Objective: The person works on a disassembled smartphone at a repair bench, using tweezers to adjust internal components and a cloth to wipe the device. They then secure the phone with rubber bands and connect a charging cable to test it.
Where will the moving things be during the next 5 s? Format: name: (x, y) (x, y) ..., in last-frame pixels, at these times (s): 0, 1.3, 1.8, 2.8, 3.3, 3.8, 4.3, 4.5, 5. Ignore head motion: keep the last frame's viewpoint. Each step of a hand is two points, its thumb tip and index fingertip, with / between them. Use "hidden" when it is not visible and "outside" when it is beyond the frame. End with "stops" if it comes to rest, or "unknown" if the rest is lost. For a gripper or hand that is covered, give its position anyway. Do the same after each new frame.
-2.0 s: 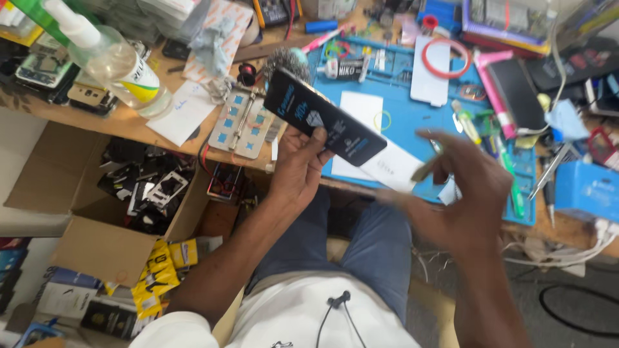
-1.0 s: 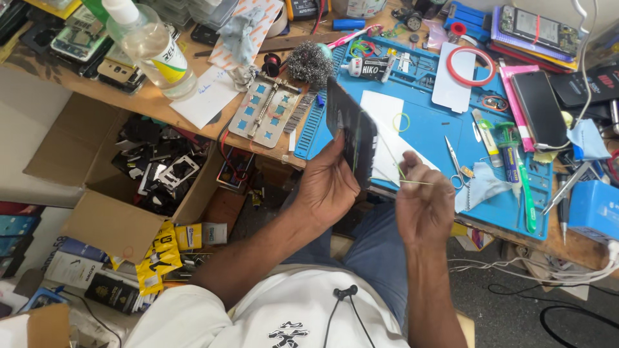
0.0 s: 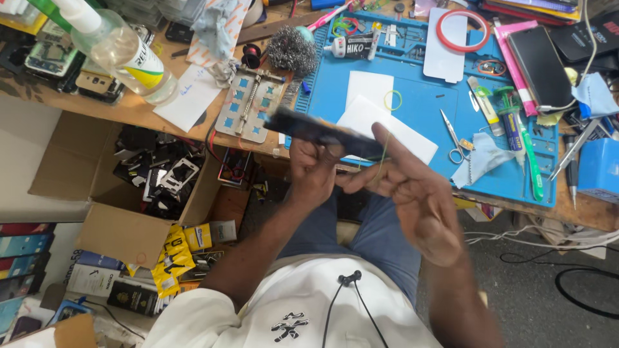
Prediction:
black smartphone with printed screen film: (327, 134) (330, 119) (302, 131) (316, 156) (292, 111) (359, 104) (351, 119) (359, 127) (357, 125)
yellow-green rubber band: (383, 157) (367, 191) (345, 174) (369, 187) (326, 137) hidden hidden hidden (309, 133)
yellow-green rubber band: (393, 100) (393, 100) (393, 100) (393, 100) (393, 100) (465, 64) (357, 118) (362, 115) (420, 120)
left hand: (336, 145)/(328, 122) (318, 115)/(328, 104) (303, 144)/(313, 122) (316, 162)/(311, 146) (286, 122)/(284, 104) (338, 117)/(344, 93) (355, 126)/(357, 97) (352, 123)/(362, 112) (336, 118)/(341, 101)
right hand: (457, 219)/(382, 132) (434, 201)/(395, 199) (451, 190)/(354, 165) (446, 203)/(379, 163) (409, 116)/(410, 108) (486, 75)/(481, 78) (377, 131)/(376, 122) (379, 125)/(378, 117) (442, 115)/(452, 121)

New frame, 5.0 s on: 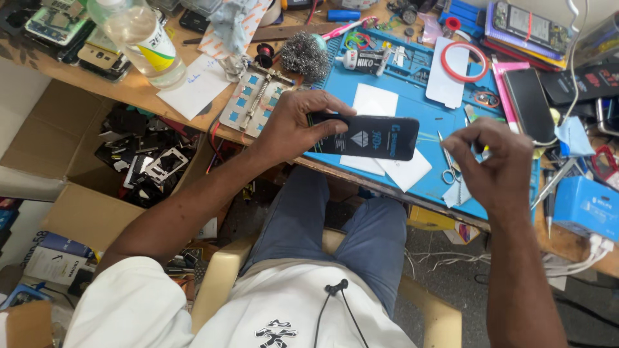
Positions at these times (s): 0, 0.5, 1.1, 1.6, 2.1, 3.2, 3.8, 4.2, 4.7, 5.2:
black smartphone with printed screen film: (364, 136) (361, 145) (372, 120) (370, 129) (305, 60) (353, 119) (372, 206) (378, 150) (345, 116) (368, 181)
yellow-green rubber band: (315, 138) (315, 149) (326, 151) (329, 165) (288, 123) (307, 156) (317, 169) (325, 179) (299, 159) (308, 177)
yellow-green rubber band: (428, 139) (436, 148) (366, 139) (352, 134) (380, 164) (355, 190) (389, 254) (366, 189) (351, 186) (377, 235)
left hand: (344, 127)/(351, 111) (343, 136)/(350, 121) (342, 120)/(345, 102) (358, 154)/(359, 130) (296, 95)/(302, 67) (336, 149)/(348, 117) (344, 205)/(355, 183) (364, 179)/(374, 151) (326, 141)/(337, 112) (350, 196)/(357, 162)
right hand: (444, 138)/(453, 145) (440, 163)/(454, 164) (378, 179)/(380, 168) (356, 162)/(354, 165) (532, 274)/(487, 236) (362, 275)/(367, 241) (557, 275)/(435, 211) (346, 251)/(361, 214) (364, 251)/(374, 244) (514, 277)/(424, 220)

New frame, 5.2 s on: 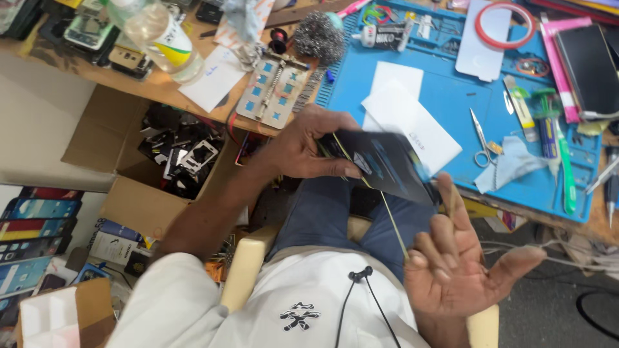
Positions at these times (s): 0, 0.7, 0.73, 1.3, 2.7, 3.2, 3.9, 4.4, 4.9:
black smartphone with printed screen film: (379, 162) (386, 149) (386, 149) (387, 154) (351, 140) (294, 137) (291, 137) (350, 121) (344, 125)
yellow-green rubber band: (323, 161) (337, 186) (339, 188) (362, 199) (341, 182) (293, 179) (289, 178) (301, 141) (313, 103)
yellow-green rubber band: (391, 217) (370, 164) (368, 163) (376, 165) (357, 151) (297, 145) (294, 147) hidden hidden
yellow-green rubber band: hidden hidden hidden hidden hidden hidden hidden (446, 15) (415, 124)
left hand: (361, 178)/(368, 143) (372, 172)/(380, 146) (371, 172)/(379, 147) (379, 176)/(382, 150) (344, 129)/(353, 119) (281, 123)/(294, 116) (277, 129)/(290, 115) (330, 128)/(345, 111) (346, 146)/(358, 134)
right hand: (548, 261)/(445, 201) (376, 194)/(382, 185) (379, 192)/(385, 184) (400, 188)/(409, 183) (402, 155)/(404, 138) (380, 9)/outside (375, 24)/(378, 20) (459, 15)/(459, 15) (416, 135)/(418, 129)

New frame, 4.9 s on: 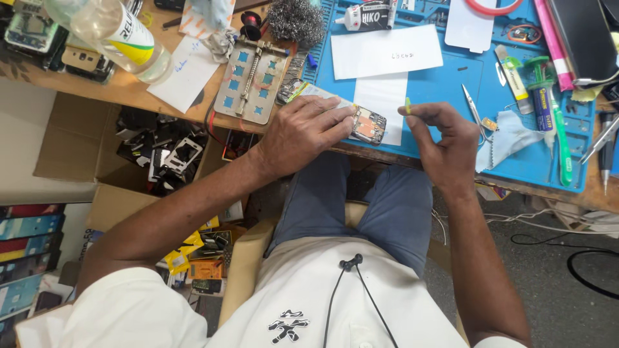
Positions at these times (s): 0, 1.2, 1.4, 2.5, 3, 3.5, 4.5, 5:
black smartphone with printed screen film: (334, 113) (338, 112) (354, 97) (390, 105) (394, 99) (383, 101) (329, 76) (380, 180)
yellow-green rubber band: (298, 92) (302, 95) hidden hidden hidden (338, 133) (335, 123) (320, 134)
yellow-green rubber band: (407, 104) (396, 103) (442, 93) (415, 96) (433, 92) (406, 91) (421, 147) (391, 185)
left hand: (338, 135)/(349, 121) (348, 131)/(362, 116) (353, 110)/(369, 97) (386, 99)/(410, 91) (384, 91)/(400, 81) (392, 86)/(394, 64) (333, 77)/(332, 54) (373, 173)/(369, 153)
right hand: (410, 116)/(411, 109) (405, 121)/(406, 114) (444, 97)/(448, 93) (422, 103)/(427, 95) (459, 102)/(470, 99) (416, 126)/(421, 121) (551, 237)/(513, 209) (539, 229)/(419, 163)

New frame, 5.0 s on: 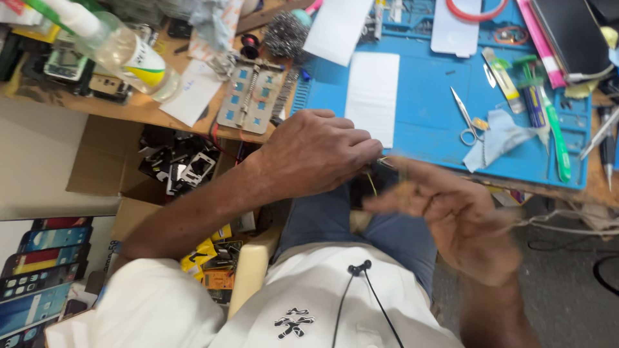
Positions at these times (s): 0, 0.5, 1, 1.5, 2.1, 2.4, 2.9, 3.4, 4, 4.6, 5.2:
black smartphone with printed screen film: (369, 180) (340, 120) (343, 120) (354, 117) (394, 177) (374, 152) (337, 134) (353, 141) (289, 150) (373, 176) (382, 198)
yellow-green rubber band: (311, 139) (298, 149) (334, 155) (317, 158) (308, 161) (304, 163) (298, 165) (340, 176) (344, 197) (348, 217) (361, 241)
yellow-green rubber band: hidden (326, 142) (343, 147) (338, 149) (332, 153) (329, 155) (325, 158) (350, 168) (359, 181) (368, 194) (377, 207)
yellow-green rubber band: (372, 181) (378, 160) (397, 179) (386, 168) (430, 182) (377, 159) (376, 169) (392, 176) (386, 197) (388, 159) (398, 170)
left hand: (363, 174)/(358, 154) (356, 132)/(359, 111) (354, 130)/(351, 107) (362, 131)/(361, 109) (379, 183)/(373, 166) (386, 173)/(377, 150) (352, 147)/(355, 126) (359, 147)/(359, 128) (363, 187)/(360, 177) (378, 162)/(384, 139) (382, 173)/(394, 157)
right hand: (503, 213)/(402, 161) (391, 235)/(399, 210) (528, 240)/(461, 205) (433, 224)/(422, 196) (547, 235)/(423, 173) (355, 245)/(374, 209) (384, 232)/(396, 222) (513, 245)/(450, 225) (496, 215)/(387, 182) (417, 185)/(432, 176) (421, 184)/(445, 171)

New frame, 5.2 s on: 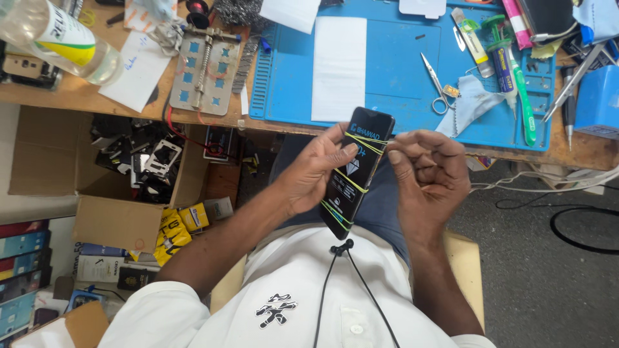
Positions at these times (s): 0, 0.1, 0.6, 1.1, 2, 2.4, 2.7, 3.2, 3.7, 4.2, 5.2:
black smartphone with printed screen film: (355, 172) (351, 175) (336, 175) (339, 179) (344, 181) (346, 180) (348, 178) (351, 181) (361, 167) (363, 158) (359, 171)
yellow-green rubber band: (337, 217) (333, 218) (327, 218) (330, 220) (335, 222) (338, 223) (339, 223) (340, 226) (361, 212) (354, 203) (349, 213)
yellow-green rubber band: (350, 182) (348, 181) (338, 182) (341, 185) (346, 186) (348, 186) (348, 186) (351, 189) (360, 178) (353, 168) (361, 183)
yellow-green rubber band: (368, 142) (364, 141) (343, 145) (347, 145) (349, 152) (350, 151) (353, 151) (356, 154) (364, 143) (365, 133) (365, 146)
left hand: (353, 146)/(365, 129) (347, 141)/(368, 132) (344, 147)/(368, 167) (351, 154)/(367, 180) (346, 150)/(370, 176) (345, 149)/(368, 172) (344, 142)/(367, 164) (347, 145)/(365, 167) (336, 139)/(355, 131) (339, 144)/(333, 133) (355, 153)/(352, 127)
right hand: (392, 154)/(414, 139) (386, 150)/(407, 134) (355, 145)/(362, 125) (356, 146)/(361, 122) (355, 154)/(362, 138) (358, 158)/(369, 143) (368, 156)/(378, 139) (363, 159)/(372, 133) (380, 180)/(389, 145) (374, 168)/(386, 139) (391, 151)/(397, 141)

